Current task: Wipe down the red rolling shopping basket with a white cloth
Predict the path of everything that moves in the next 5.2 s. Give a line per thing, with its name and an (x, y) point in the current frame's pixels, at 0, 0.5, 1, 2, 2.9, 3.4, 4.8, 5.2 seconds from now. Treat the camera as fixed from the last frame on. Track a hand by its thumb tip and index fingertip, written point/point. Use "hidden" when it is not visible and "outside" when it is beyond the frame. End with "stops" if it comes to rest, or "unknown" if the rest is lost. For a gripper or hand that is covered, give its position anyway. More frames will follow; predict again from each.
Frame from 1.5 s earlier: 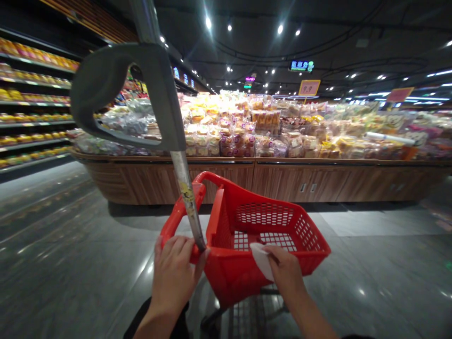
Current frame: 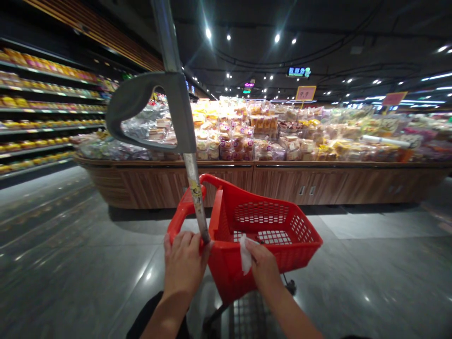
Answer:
red rolling shopping basket: (252, 232) (251, 228) (248, 224) (246, 222) (243, 221) (238, 221) (228, 223) (227, 223)
white cloth: (245, 253) (262, 249) (274, 246) (267, 245) (285, 245) (284, 246) (290, 248) (291, 251)
left hand: (209, 242)/(203, 241) (209, 238)/(203, 238) (207, 232)/(200, 232) (249, 234)/(247, 235) (243, 233)/(243, 234) (236, 232)/(235, 232) (268, 250)/(267, 252) (265, 251)/(265, 253)
right hand: (251, 254)/(238, 241) (267, 248)/(258, 236) (276, 244)/(267, 233) (279, 250)/(266, 232) (289, 248)/(279, 234) (291, 251)/(281, 236) (301, 263)/(287, 243) (298, 266)/(285, 246)

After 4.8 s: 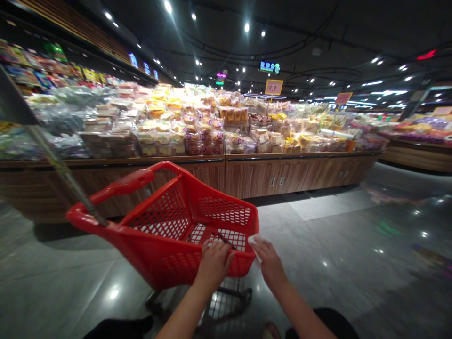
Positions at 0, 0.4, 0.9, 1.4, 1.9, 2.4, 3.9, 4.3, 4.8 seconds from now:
white cloth: (255, 246) (256, 248) (248, 252) (258, 239) (249, 246) (247, 250) (235, 257) (236, 256) (240, 251)
left hand: (231, 253)/(231, 254) (228, 254)/(229, 256) (226, 256)/(229, 256) (222, 262)/(223, 263) (216, 271)/(216, 273) (215, 276)/(211, 273) (223, 278)/(221, 286) (216, 284)/(215, 293) (213, 291)/(211, 301)
right hand: (265, 258)/(252, 241) (263, 262)/(250, 245) (258, 269)/(244, 253) (264, 250)/(258, 235) (258, 262)/(245, 248) (255, 263)/(242, 252) (247, 267)/(232, 256) (246, 267)/(232, 255) (250, 264)/(235, 255)

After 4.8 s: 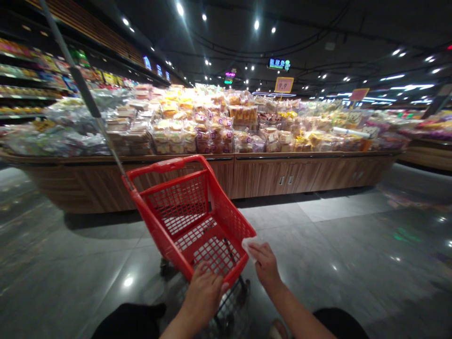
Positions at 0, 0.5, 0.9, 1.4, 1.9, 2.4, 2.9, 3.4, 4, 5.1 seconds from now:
red rolling shopping basket: (197, 224) (199, 225) (201, 223) (202, 225) (203, 226) (197, 229) (200, 229) (202, 231) (205, 227) (207, 226)
white cloth: (249, 246) (245, 252) (243, 253) (253, 243) (253, 244) (243, 254) (242, 247) (241, 257) (236, 260) (223, 258)
left hand: (225, 281)/(222, 290) (220, 283)/(218, 292) (213, 282)/(212, 292) (209, 281)/(206, 292) (236, 265)/(233, 271) (226, 277)/(222, 283) (222, 285)/(218, 291) (220, 284)/(214, 290) (237, 279)/(232, 270) (219, 275)/(216, 283)
right hand: (259, 258)/(245, 249) (254, 260)/(239, 253) (252, 263)/(239, 255) (265, 254)/(252, 242) (259, 251)/(248, 241) (249, 266)/(244, 260) (249, 254)/(238, 250) (244, 261)/(238, 260) (238, 266)/(232, 262) (229, 265)/(217, 258)

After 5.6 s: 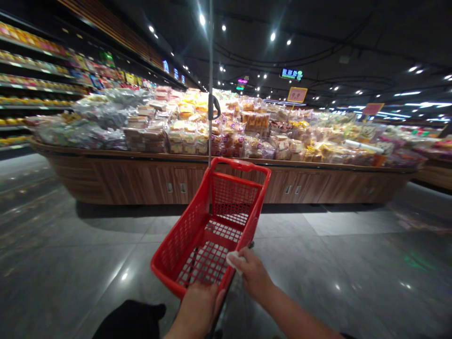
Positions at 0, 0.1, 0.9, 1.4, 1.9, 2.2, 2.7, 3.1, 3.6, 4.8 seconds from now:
white cloth: (234, 260) (241, 242) (240, 240) (233, 249) (227, 254) (226, 252) (236, 239) (240, 237) (248, 230) (269, 214)
left hand: (221, 289)/(217, 299) (219, 291)/(214, 302) (210, 301)/(206, 313) (209, 303)/(203, 314) (208, 290)/(201, 300) (214, 272)/(212, 273) (210, 269)/(208, 275) (207, 269)/(204, 274) (198, 266)/(194, 269) (237, 233)/(232, 238)
right hand: (237, 262)/(228, 254) (242, 248)/(234, 242) (242, 253)/(232, 243) (241, 257)/(229, 250) (234, 264)/(222, 255) (233, 260)/(222, 250) (243, 246)/(232, 237) (250, 246)/(236, 234) (257, 237)/(244, 226) (278, 222)/(266, 212)

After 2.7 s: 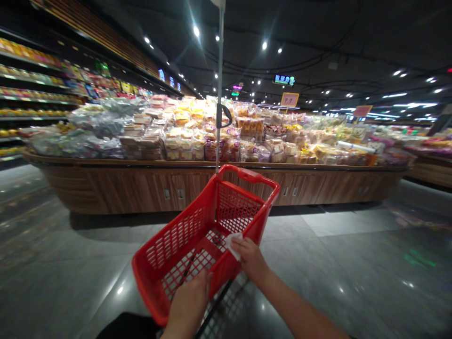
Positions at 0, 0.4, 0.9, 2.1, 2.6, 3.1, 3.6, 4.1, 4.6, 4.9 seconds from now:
white cloth: (234, 244) (238, 242) (245, 234) (266, 217) (273, 215) (278, 214) (274, 230) (268, 237) (280, 229) (276, 219)
left hand: (208, 276)/(206, 282) (205, 276)/(202, 282) (196, 273)/(192, 276) (234, 237)/(230, 242) (225, 239)/(220, 246) (220, 239)/(215, 246) (211, 245)/(206, 252) (247, 235)/(240, 240) stops
right hand: (241, 251)/(229, 242) (247, 250)/(234, 239) (254, 241)/(241, 231) (274, 224)/(262, 216) (281, 224)/(269, 212) (285, 228)/(273, 212) (279, 241)/(268, 227) (278, 250)/(267, 242) (290, 242)/(276, 231) (261, 230)/(258, 232)

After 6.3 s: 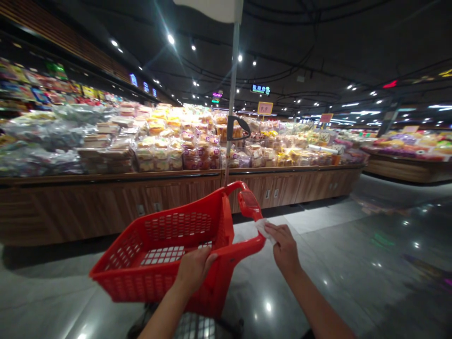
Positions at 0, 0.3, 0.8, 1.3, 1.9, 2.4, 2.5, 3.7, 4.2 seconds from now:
white cloth: (263, 228) (258, 237) (249, 239) (247, 244) (249, 233) (241, 236) (235, 227) (227, 230) (227, 218)
left hand: (214, 252)/(210, 261) (238, 260)/(232, 245) (242, 263)/(230, 260) (241, 266)/(229, 263) (230, 274)/(223, 265) (247, 268)/(238, 251) (245, 266)/(236, 258) (233, 270)/(226, 268) (227, 272)/(221, 266)
right hand: (278, 244)/(262, 229) (273, 251)/(253, 239) (252, 232)/(245, 242) (266, 252)/(247, 242) (262, 246)/(247, 233) (253, 246)/(240, 236) (242, 229)/(231, 228) (234, 223)/(225, 231) (231, 216)/(229, 223)

